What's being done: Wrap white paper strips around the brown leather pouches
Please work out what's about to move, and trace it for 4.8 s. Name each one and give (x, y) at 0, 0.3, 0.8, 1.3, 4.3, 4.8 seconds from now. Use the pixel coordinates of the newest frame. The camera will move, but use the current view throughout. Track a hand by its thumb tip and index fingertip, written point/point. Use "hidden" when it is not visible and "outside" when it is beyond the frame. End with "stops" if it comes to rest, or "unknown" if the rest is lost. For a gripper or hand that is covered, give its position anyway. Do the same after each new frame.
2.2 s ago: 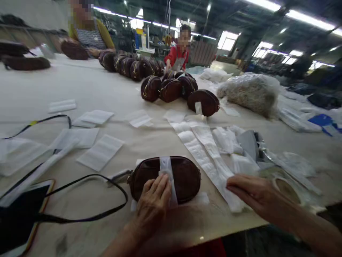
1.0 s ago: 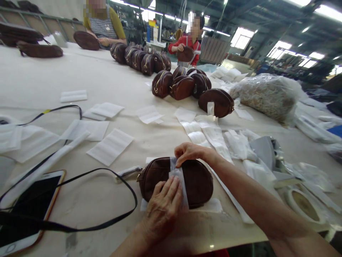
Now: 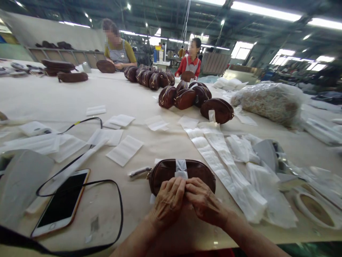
brown leather pouch: (182, 178) (178, 180) (188, 186) (243, 159) (283, 118) (283, 118)
brown leather pouch: (216, 111) (216, 111) (216, 111) (216, 111) (175, 156) (177, 160)
right hand: (187, 196)/(179, 199) (191, 172)/(186, 168) (200, 181)/(205, 182) (267, 149)/(262, 150) (185, 148)/(183, 151) (186, 155)/(186, 151)

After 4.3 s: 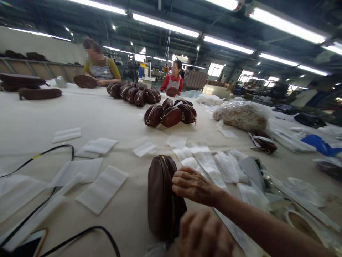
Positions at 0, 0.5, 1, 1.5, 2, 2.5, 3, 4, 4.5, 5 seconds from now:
brown leather pouch: (165, 198) (168, 204) (160, 211) (155, 212) (162, 219) (166, 223) (165, 223) (164, 218) (165, 220) (163, 218)
long white paper strip: (63, 174) (63, 174) (63, 174) (63, 174) (63, 174) (63, 174) (57, 186) outside hidden hidden
right hand: (175, 191)/(174, 193) (177, 196)/(177, 190) (180, 206)/(181, 204) (163, 205)/(168, 196) (175, 210)/(177, 202) (178, 215)/(178, 200) stops

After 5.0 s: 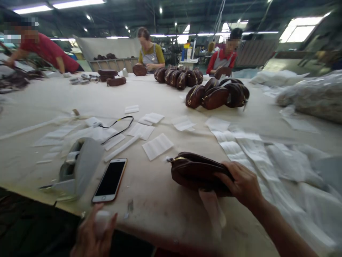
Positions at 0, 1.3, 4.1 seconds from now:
brown leather pouch: (202, 174) (216, 177) (208, 168)
long white paper strip: hidden (213, 166) (211, 157)
short white paper strip: hidden (314, 164) (265, 157)
right hand: (218, 173)/(220, 167) (238, 171)/(238, 172) (265, 164)/(261, 168)

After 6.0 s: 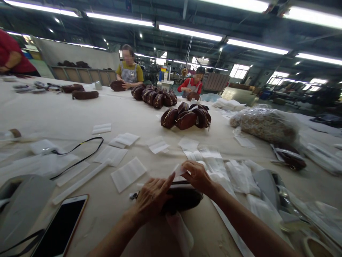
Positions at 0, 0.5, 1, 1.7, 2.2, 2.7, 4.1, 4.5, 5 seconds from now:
brown leather pouch: (175, 196) (173, 198) (173, 199) (181, 201) (172, 209) (176, 213) (171, 215) (176, 215) (175, 215)
long white paper strip: (181, 186) (179, 188) (185, 187) (194, 186) hidden hidden hidden hidden hidden
short white paper strip: (180, 171) (165, 184) (167, 187) (168, 181) (169, 169) (173, 173) (179, 193) (178, 201) (178, 202)
left hand: (171, 191)/(175, 174) (168, 195)/(172, 184) (166, 196)/(176, 189) (169, 191)/(179, 182) (176, 183)/(179, 179) (179, 192)/(181, 190) (177, 191)/(174, 191) (174, 191)/(174, 191) (172, 190)/(171, 189)
right hand: (180, 170)/(183, 175) (172, 182)/(168, 182) (174, 178)/(163, 178) (176, 180)/(177, 180) outside outside (180, 201)/(180, 190) (181, 213)/(176, 205) (182, 224)/(175, 218)

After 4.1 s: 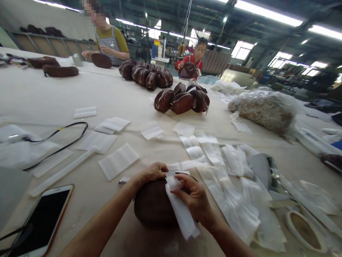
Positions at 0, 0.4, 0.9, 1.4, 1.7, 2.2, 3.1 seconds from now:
brown leather pouch: (166, 201) (170, 200) (169, 200) (168, 198) (172, 199) (171, 197) (169, 193)
short white paper strip: (173, 181) (172, 189) (172, 189) (171, 192) (172, 188) (172, 186) (170, 185)
left hand: (172, 177)/(169, 177) (168, 178)/(169, 176) (167, 176)/(165, 175) (165, 175)/(164, 175) (167, 200)/(171, 184) (158, 219)/(176, 203) (155, 219)/(169, 211)
right hand: (175, 189)/(175, 177) (175, 201)/(170, 194) (176, 211)/(169, 207) (176, 220)/(166, 214) (175, 220)/(165, 214) (187, 223)/(170, 215) (176, 225)/(168, 219)

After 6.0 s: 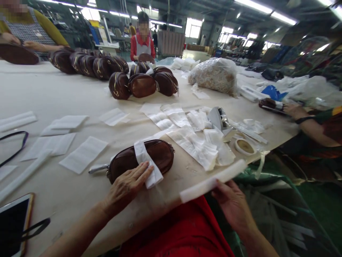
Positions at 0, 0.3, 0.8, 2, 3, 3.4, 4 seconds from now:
long white paper strip: (214, 181) (155, 182) (166, 169) hidden hidden hidden (162, 171)
left hand: (140, 177)/(151, 168) (142, 174)/(151, 163) (145, 179)/(152, 167) (143, 180)/(150, 171) (145, 187)/(149, 184) (147, 183)/(147, 180) (150, 179)/(152, 174)
right hand: (218, 183)/(219, 180) (154, 180)/(157, 181) (147, 175)/(149, 181) (158, 174)/(151, 175) (157, 181)/(150, 177) (152, 178)/(150, 177) (171, 189)/(162, 185)

